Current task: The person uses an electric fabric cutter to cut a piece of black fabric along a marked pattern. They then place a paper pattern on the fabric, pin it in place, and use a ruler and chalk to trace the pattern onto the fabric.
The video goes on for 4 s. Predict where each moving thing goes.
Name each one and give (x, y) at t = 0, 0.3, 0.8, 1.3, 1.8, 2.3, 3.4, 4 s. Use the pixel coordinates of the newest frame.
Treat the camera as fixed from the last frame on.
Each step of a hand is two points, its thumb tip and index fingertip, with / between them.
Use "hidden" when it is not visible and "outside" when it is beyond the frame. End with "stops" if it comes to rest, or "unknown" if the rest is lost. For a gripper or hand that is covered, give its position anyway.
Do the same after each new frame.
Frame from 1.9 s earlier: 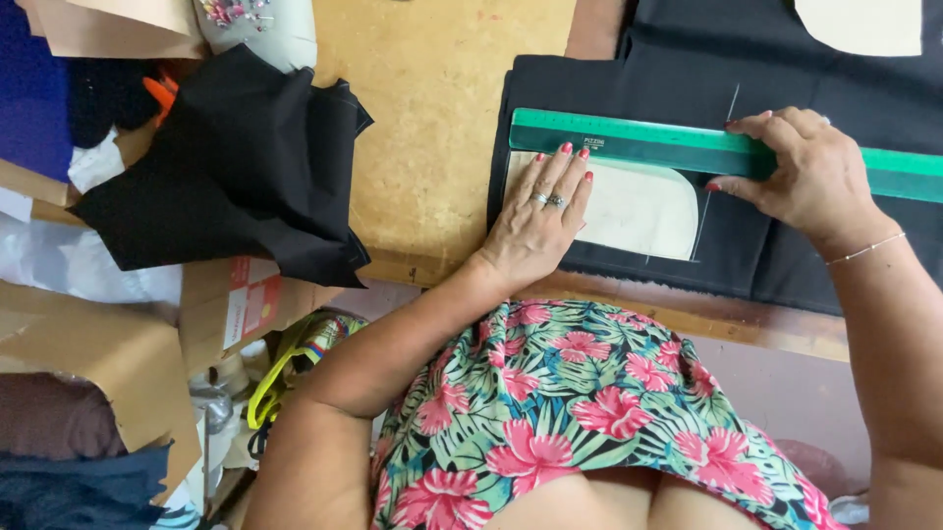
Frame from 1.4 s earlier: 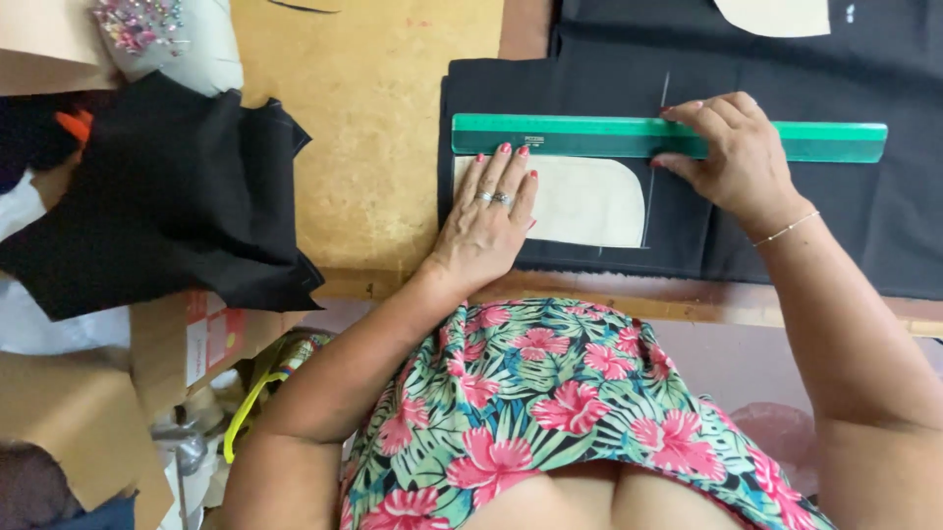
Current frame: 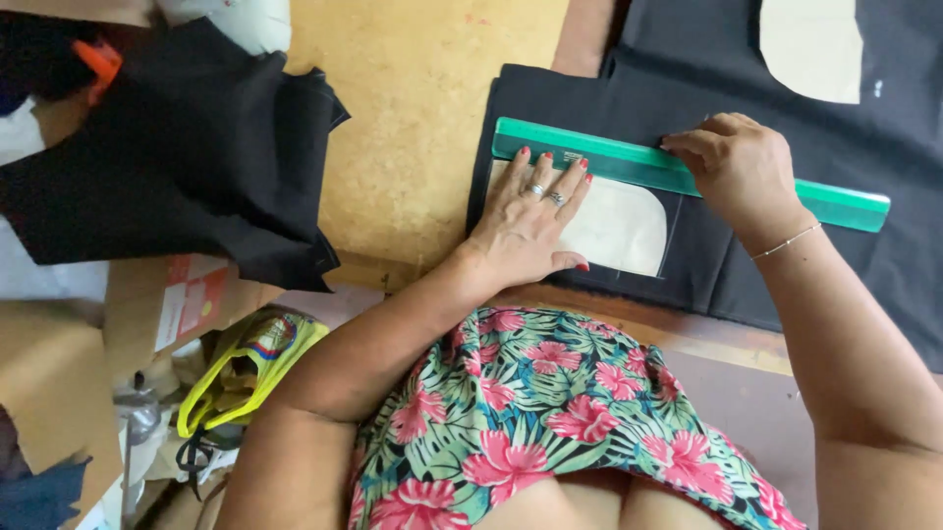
green plastic ruler: (687, 175) (691, 174) (697, 174) (676, 167) (722, 157) (765, 164) stops
paper pattern with one rounded corner: (584, 219) (584, 219) (584, 219) (584, 219) (584, 219) (578, 215) (603, 183) (600, 181)
left hand: (585, 263)/(588, 177) (585, 265)/(581, 178) (579, 258)/(587, 182) (578, 246)/(591, 180) (572, 243)/(591, 180) (578, 221)/(583, 179) (622, 154)/(607, 145) (610, 149)/(598, 136)
right hand: (678, 142)/(665, 140) (537, 115)/(528, 117) (742, 178)/(715, 156) (723, 198)/(741, 149) (771, 187)/(792, 156) (718, 230)/(713, 215) (654, 256)/(666, 226) (647, 259)/(665, 220)

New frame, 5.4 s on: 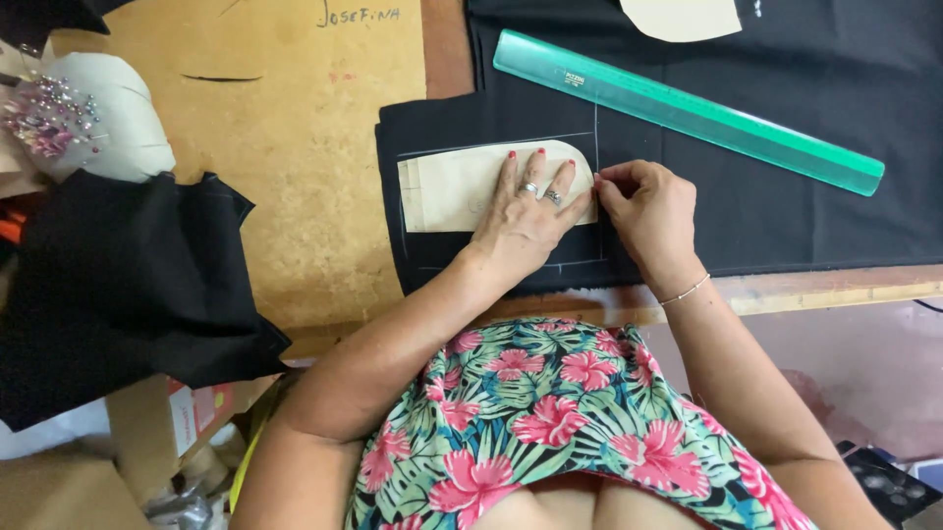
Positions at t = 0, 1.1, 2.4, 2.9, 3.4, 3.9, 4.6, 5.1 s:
paper pattern with one rounded corner: (495, 187) (478, 205) (445, 260) (445, 259) (431, 276) (426, 280) (433, 301) (314, 317)
small pink tailor's chalk: (597, 178) (614, 150) hidden hidden hidden hidden (406, 221) (516, 130)
left hand: (560, 220)/(586, 196) (530, 215)/(555, 188) (461, 294)/(472, 268) (485, 318)/(462, 264) (487, 327)/(465, 266) (485, 323)/(463, 268) (480, 330)/(470, 288) (371, 345)/(358, 324)
right hand: (602, 186)/(603, 178) (615, 148)/(624, 141) (566, 240)/(575, 205) (563, 236)/(540, 226) (410, 234)/(399, 235) (392, 234)/(383, 232) (407, 225)/(395, 216) (518, 134)/(518, 132)

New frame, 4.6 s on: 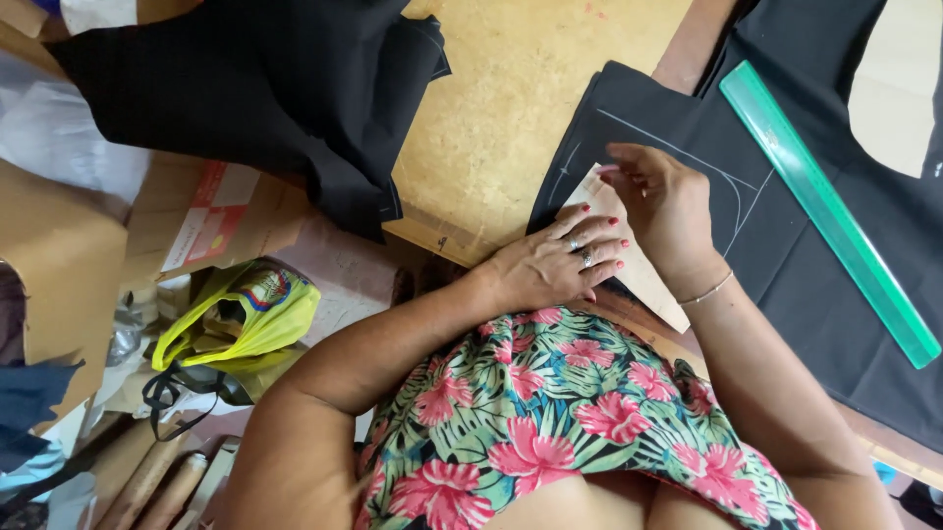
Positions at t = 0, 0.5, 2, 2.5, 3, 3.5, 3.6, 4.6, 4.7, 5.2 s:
green plastic ruler: (830, 211) (830, 211) (830, 211) (830, 211) (830, 211) (830, 211) (830, 211) (748, 206) (744, 200) (767, 211)
paper pattern with one rounded corner: (626, 250) (567, 198) (519, 99) stops
tapered curved paper pattern: (896, 91) (896, 91) (896, 91) (896, 91) (895, 94) (821, 332) (819, 363) (749, 311) (717, 291) (692, 280)
small pink tailor's chalk: (606, 169) (787, 143) (777, 267) hidden hidden hidden hidden hidden hidden hidden
left hand: (600, 303)/(618, 262) (522, 261)/(518, 235) (567, 282)/(576, 271) (557, 244)/(553, 247) (546, 244)/(548, 245) (563, 236)/(577, 235) (587, 237)/(597, 239) (662, 309)/(681, 306) (648, 294)/(668, 292) (633, 278)/(647, 272)
right hand: (602, 173)/(601, 158) (782, 148)/(791, 145) (779, 271)/(773, 257) (900, 194)/(888, 184) (843, 156)/(851, 173) (821, 366)/(797, 345) (841, 381)/(819, 364) (799, 296)/(817, 290) (817, 283)/(829, 277) (720, 270)/(744, 243)

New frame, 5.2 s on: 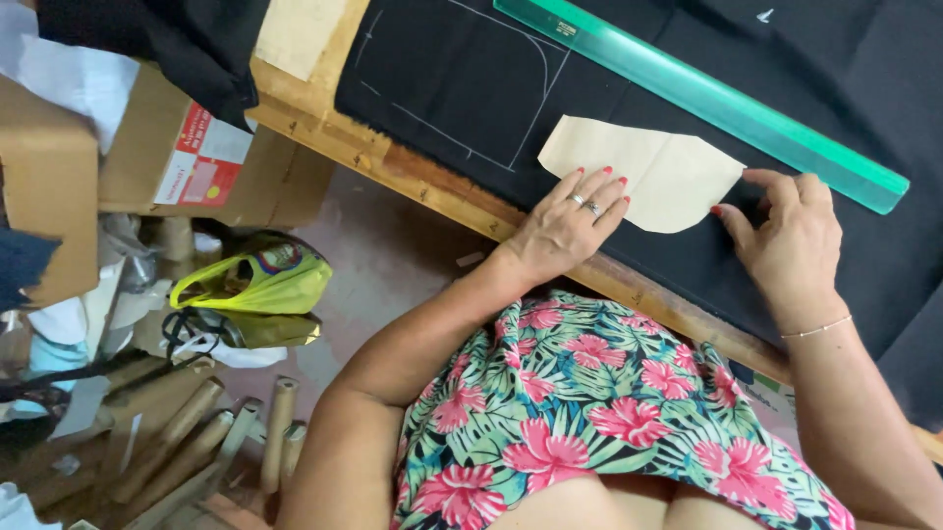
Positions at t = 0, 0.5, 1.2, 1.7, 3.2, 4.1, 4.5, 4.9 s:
green plastic ruler: (700, 96) (700, 96) (700, 96) (700, 96) (700, 96) (753, 79) (758, 78) (743, 79)
tapered curved paper pattern: (642, 172) (665, 171) (694, 192) (674, 199) (680, 180) (669, 166) stops
left hand: (607, 204)/(623, 197) (588, 166)/(609, 154) (612, 147)/(645, 151) (595, 162)/(597, 150) (633, 263)/(674, 194) (633, 251)/(675, 181) stops
right hand: (721, 211)/(749, 177) (684, 267)/(732, 192) (708, 257)/(738, 205) (723, 267)/(745, 303) (756, 242)/(752, 270) (812, 145)/(865, 126) (876, 156)/(867, 125) (767, 190)/(771, 174)

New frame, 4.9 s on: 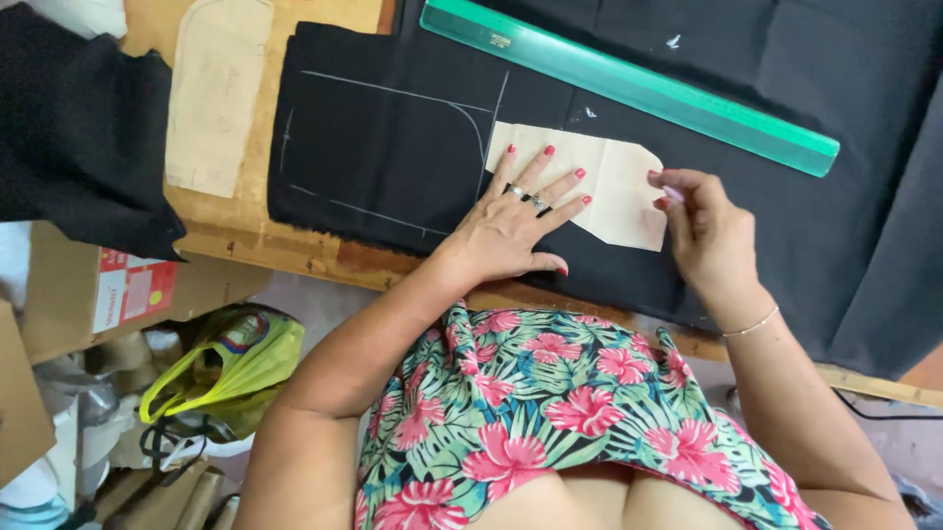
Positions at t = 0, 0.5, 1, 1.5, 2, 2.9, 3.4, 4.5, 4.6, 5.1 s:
small pink tailor's chalk: (670, 193) (632, 207) (590, 167) (548, 127) hidden hidden hidden hidden hidden hidden
left hand: (566, 271)/(586, 199) (568, 273)/(588, 194) (596, 255)/(596, 185) (577, 277)/(595, 202) (581, 278)/(600, 195) (576, 276)/(596, 202) (577, 278)/(598, 203) (614, 288)/(635, 216) stops
right hand: (667, 194)/(666, 181) (632, 210)/(624, 192) (659, 211)/(657, 206) (563, 132)/(551, 121) (520, 122)/(504, 119) (571, 130)/(563, 131) (629, 144)/(620, 143) (667, 150)/(660, 151) (671, 157)/(665, 155) (671, 183)/(672, 181)

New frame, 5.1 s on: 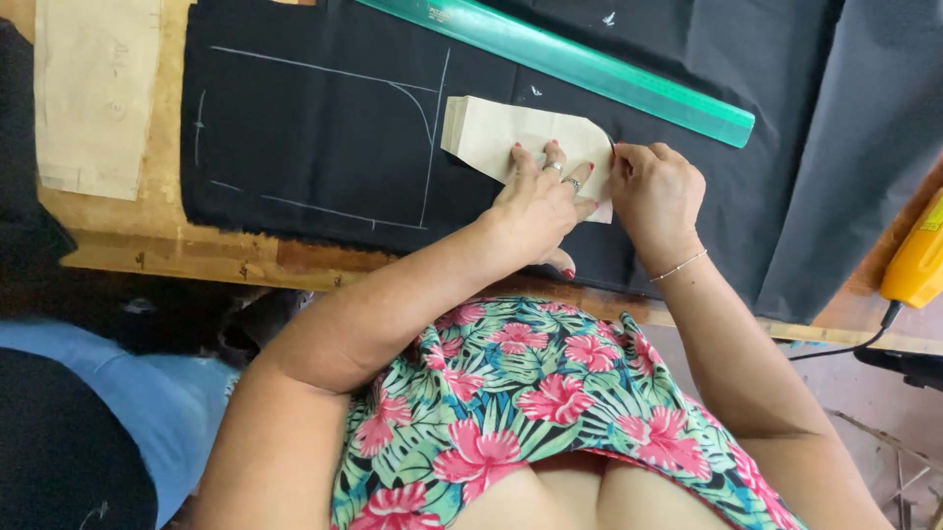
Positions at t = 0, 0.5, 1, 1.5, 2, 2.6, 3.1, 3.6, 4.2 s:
small pink tailor's chalk: hidden (585, 191) (587, 216) (591, 209) (591, 213) (581, 253) (593, 220) (588, 195) (576, 147)
left hand: (568, 270)/(587, 203) (548, 270)/(561, 201) (546, 270)/(563, 202) (545, 269)/(563, 202) (534, 273)/(563, 206) (527, 274)/(562, 205) stops
right hand: (619, 163)/(619, 162) (590, 196)/(593, 198) (593, 226)/(593, 223) (592, 215)/(596, 207) (595, 226)/(594, 214) (590, 267)/(584, 255) (602, 229)/(601, 220) (595, 201)/(599, 196) (581, 150)/(582, 146)

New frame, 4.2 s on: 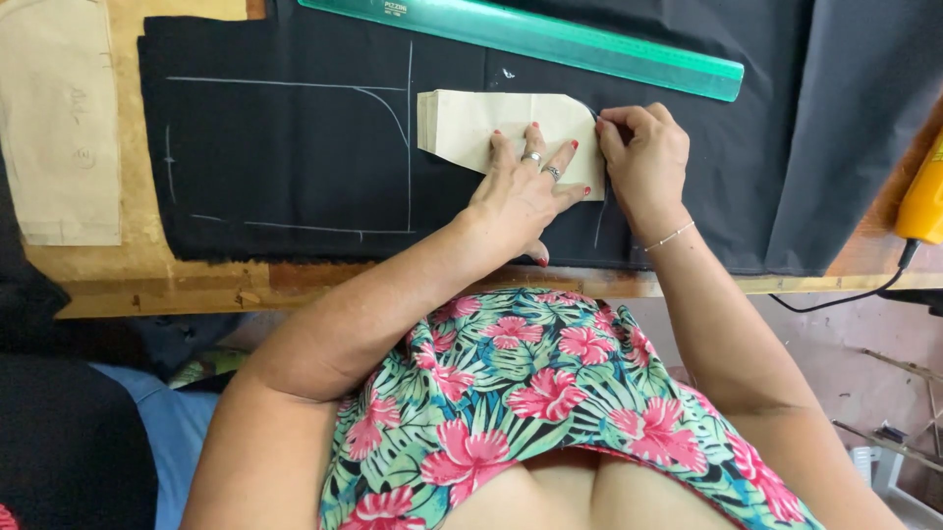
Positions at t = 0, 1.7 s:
green plastic ruler: (519, 35) (639, 208)
left hand: (544, 260)/(580, 188) (476, 134)/(513, 135)
right hand: (604, 123)/(605, 118) (767, 212)/(775, 198)

